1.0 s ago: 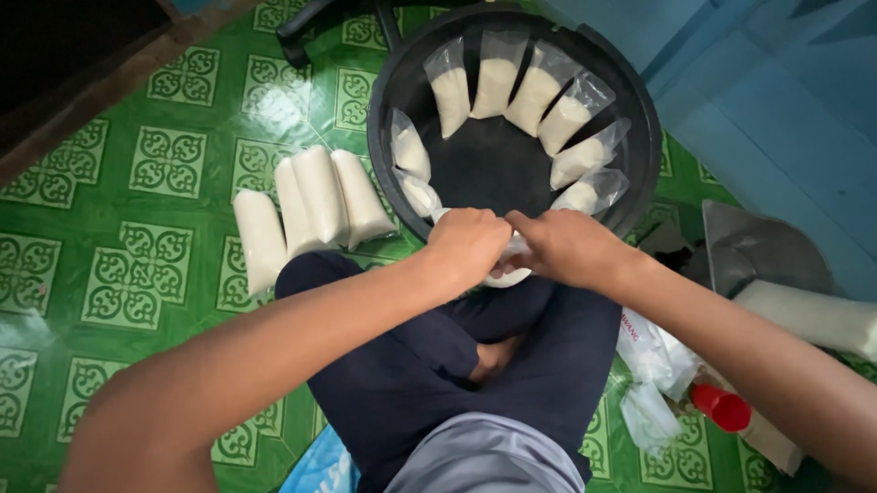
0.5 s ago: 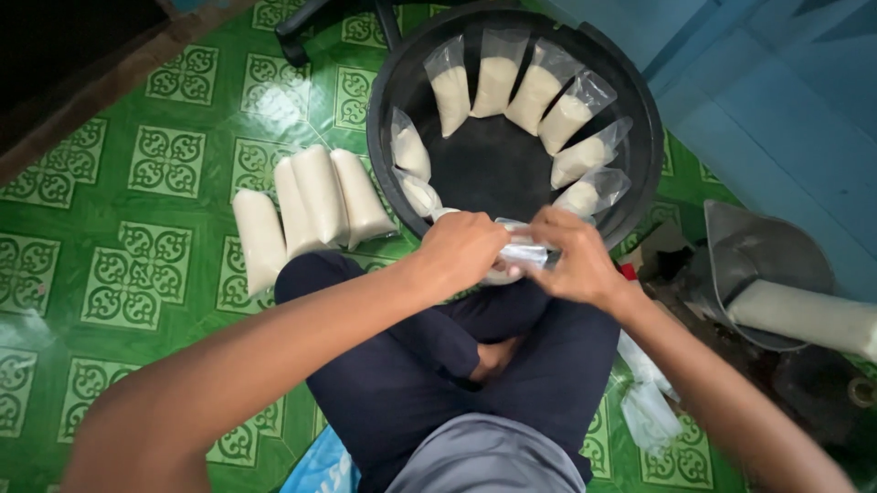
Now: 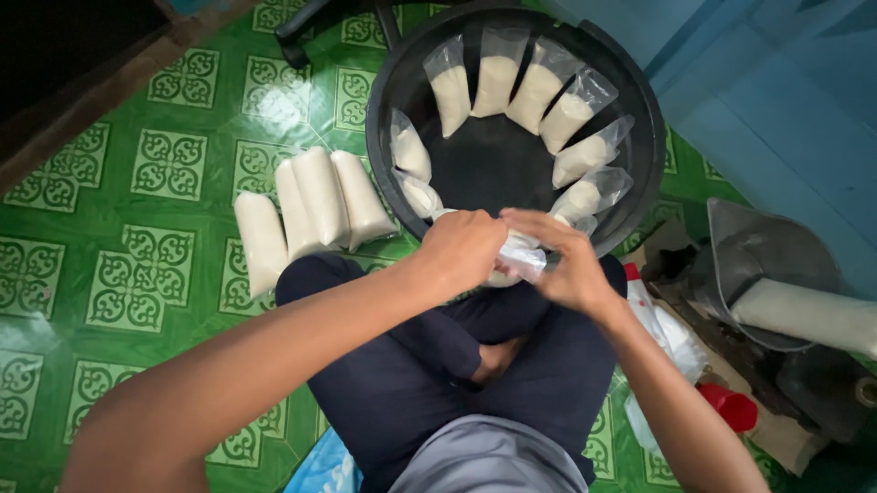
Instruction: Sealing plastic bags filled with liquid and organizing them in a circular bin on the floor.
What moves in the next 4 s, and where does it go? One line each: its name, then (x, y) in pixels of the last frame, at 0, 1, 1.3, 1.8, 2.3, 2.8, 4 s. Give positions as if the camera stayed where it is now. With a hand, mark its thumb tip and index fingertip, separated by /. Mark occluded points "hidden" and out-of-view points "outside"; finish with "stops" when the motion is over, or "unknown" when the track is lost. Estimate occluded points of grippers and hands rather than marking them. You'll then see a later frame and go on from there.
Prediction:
left hand: (494, 256)/(485, 248) (502, 258)/(497, 257) (508, 277)/(494, 260) (501, 255)/(495, 252) (505, 250)/(495, 253) (507, 250)/(499, 250) (503, 267)/(500, 252)
right hand: (503, 264)/(502, 236) (525, 253)/(530, 259) (526, 275)/(534, 250) (526, 251)/(536, 245) (523, 244)/(540, 250) (532, 239)/(546, 247) (520, 268)/(545, 255)

